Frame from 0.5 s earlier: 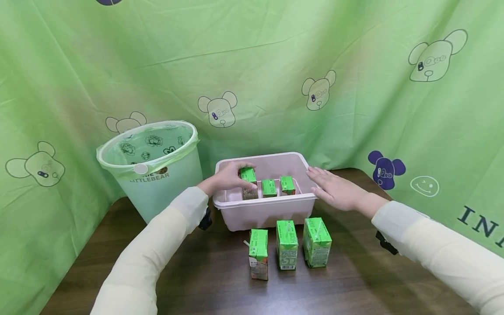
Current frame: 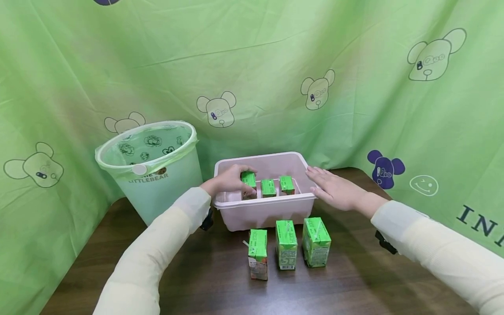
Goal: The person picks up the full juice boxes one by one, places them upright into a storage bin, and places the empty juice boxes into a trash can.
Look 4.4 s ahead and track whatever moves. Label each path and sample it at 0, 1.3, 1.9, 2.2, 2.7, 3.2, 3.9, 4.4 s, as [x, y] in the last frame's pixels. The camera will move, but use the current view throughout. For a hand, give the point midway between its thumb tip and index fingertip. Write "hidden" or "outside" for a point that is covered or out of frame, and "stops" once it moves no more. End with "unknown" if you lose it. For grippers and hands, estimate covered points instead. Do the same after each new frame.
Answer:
left hand: [269, 182] [270, 188] [271, 188] [270, 186] [269, 182] [266, 172] [244, 162] [219, 157]

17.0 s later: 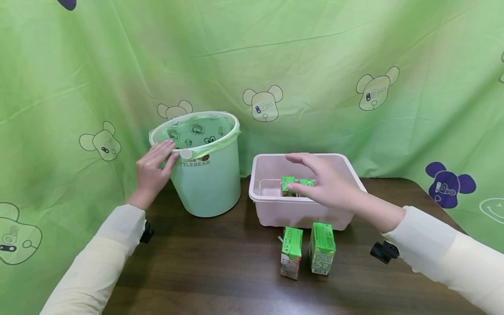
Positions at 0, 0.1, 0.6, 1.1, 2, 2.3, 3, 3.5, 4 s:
green juice box with straw: [322, 249] [322, 249] [322, 249] [322, 249] [322, 248] [322, 248] [323, 247] [325, 238] [325, 218]

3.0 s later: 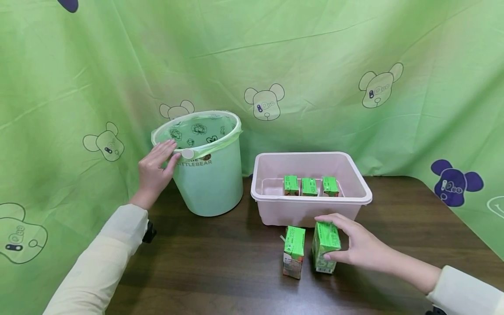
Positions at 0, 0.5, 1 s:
green juice box with straw: [326, 247] [328, 238] [327, 217]
right hand: [331, 237] [334, 228] [335, 209]

